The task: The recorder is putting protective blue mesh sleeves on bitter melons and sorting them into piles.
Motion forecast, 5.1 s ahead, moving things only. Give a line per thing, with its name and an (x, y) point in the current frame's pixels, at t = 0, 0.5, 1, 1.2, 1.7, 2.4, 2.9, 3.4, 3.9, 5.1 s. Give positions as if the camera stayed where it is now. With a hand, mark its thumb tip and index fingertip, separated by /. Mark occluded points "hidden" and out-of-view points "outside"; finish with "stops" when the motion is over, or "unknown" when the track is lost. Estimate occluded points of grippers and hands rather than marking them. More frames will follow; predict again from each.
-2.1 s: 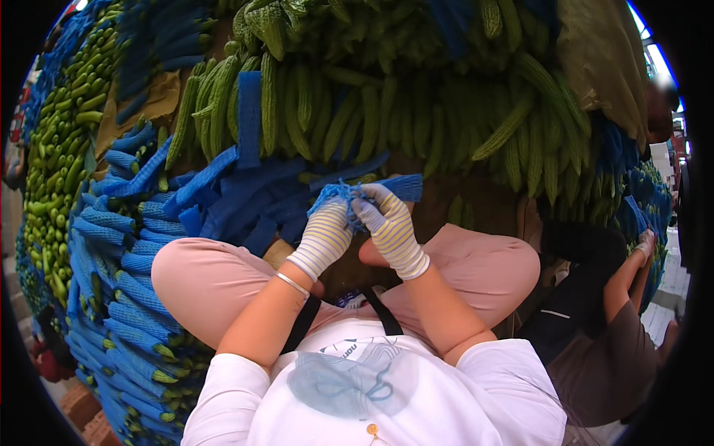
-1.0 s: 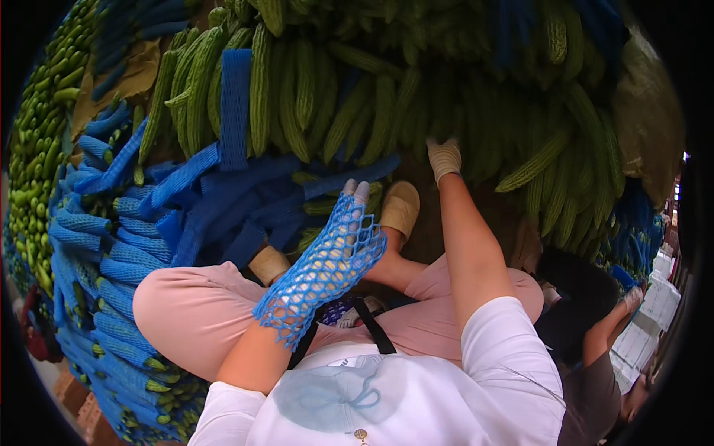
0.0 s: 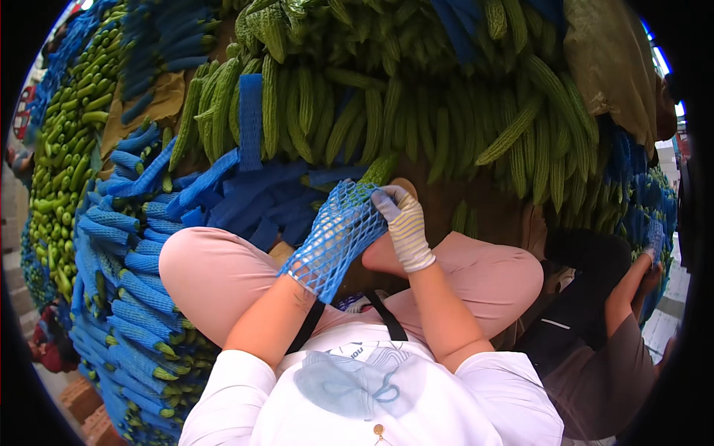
blue mesh sleeve: (337, 236) (371, 205) (205, 293) (127, 375) outside hidden hidden hidden hidden hidden
green bitter melon: (370, 181) (365, 217) (229, 297) (147, 374) outside hidden hidden hidden hidden hidden
blue mesh sleeve: hidden hidden hidden hidden hidden hidden (344, 56) (343, 176) (356, 199) (358, 227)
blue mesh sleeve: hidden hidden hidden hidden hidden outside (433, 12) (360, 95) stops
blue mesh sleeve: hidden hidden hidden hidden hidden (462, 27) (448, 38) (438, 118) stops
left hand: (381, 223)/(380, 218) (358, 280)/(342, 234) (229, 310)/(247, 255) (138, 384)/(140, 347) outside (224, 206)/(216, 172) (287, 143)/(284, 115) (328, 185)/(330, 183) (371, 237)/(374, 225) (398, 214)/(412, 193)
right hand: (378, 196)/(374, 198) (395, 185)/(389, 180) (345, 229)/(314, 197) (335, 150)/(328, 141) (353, 165)/(355, 158) (419, 82)/(424, 68) (367, 67)/(363, 60) (331, 192)/(332, 176) (366, 210)/(365, 200) (339, 298)/(331, 292)

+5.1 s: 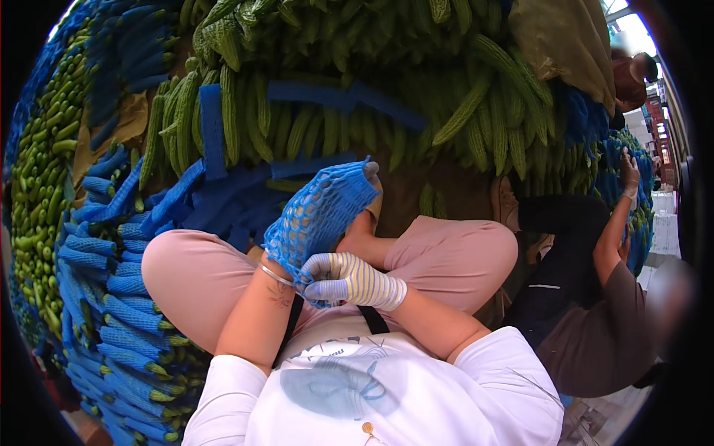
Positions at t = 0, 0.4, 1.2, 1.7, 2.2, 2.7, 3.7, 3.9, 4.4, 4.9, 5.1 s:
blue mesh sleeve: (318, 217) (315, 227) (305, 245) (318, 204) (235, 257) outside outside outside outside outside outside
green bitter melon: (463, 109) (463, 109) (350, 170) (314, 208) (195, 250) outside outside outside outside outside outside
left hand: (356, 200)/(367, 178) (346, 188)/(344, 156) (351, 228)/(352, 201) (301, 261)/(299, 236) (198, 253)/(218, 235) outside outside outside outside (349, 440)/outside outside
right hand: (310, 290)/(302, 285) (465, 130)/(464, 135) (349, 198)/(349, 202) (366, 161)/(362, 163) (308, 217)/(284, 203) (329, 193)/(326, 169) (323, 167)/(324, 153) (317, 165)/(318, 153) (282, 175)/(284, 169) (253, 183)/(256, 178) (258, 187)/(260, 181)

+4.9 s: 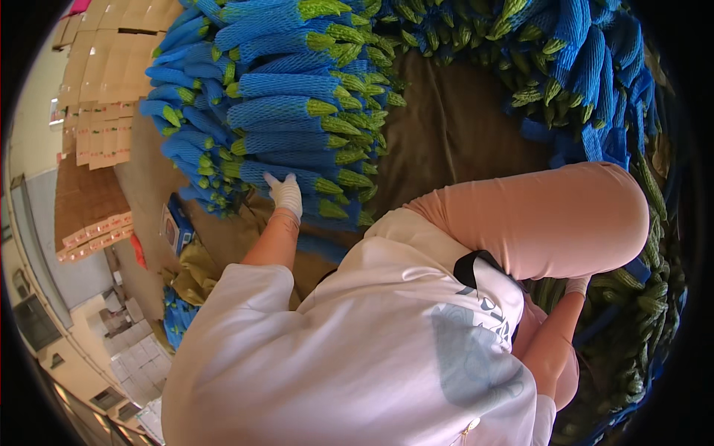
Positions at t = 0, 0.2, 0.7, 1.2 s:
blue mesh sleeve: (262, 16) (262, 16) (261, 12) (262, 149)
green bitter melon: (281, 13) (281, 13) (280, 15) (281, 154)
green bitter melon: (284, 177) (291, 171) (298, 188) (298, 188)
left hand: (282, 171)/(258, 174) (263, 138)/(245, 137) (287, 38)/(287, 7) (296, 176)/(300, 144)
right hand: (584, 245)/(582, 243) (584, 255)/(581, 251) (581, 274)/(577, 271) (581, 256)/(575, 252)

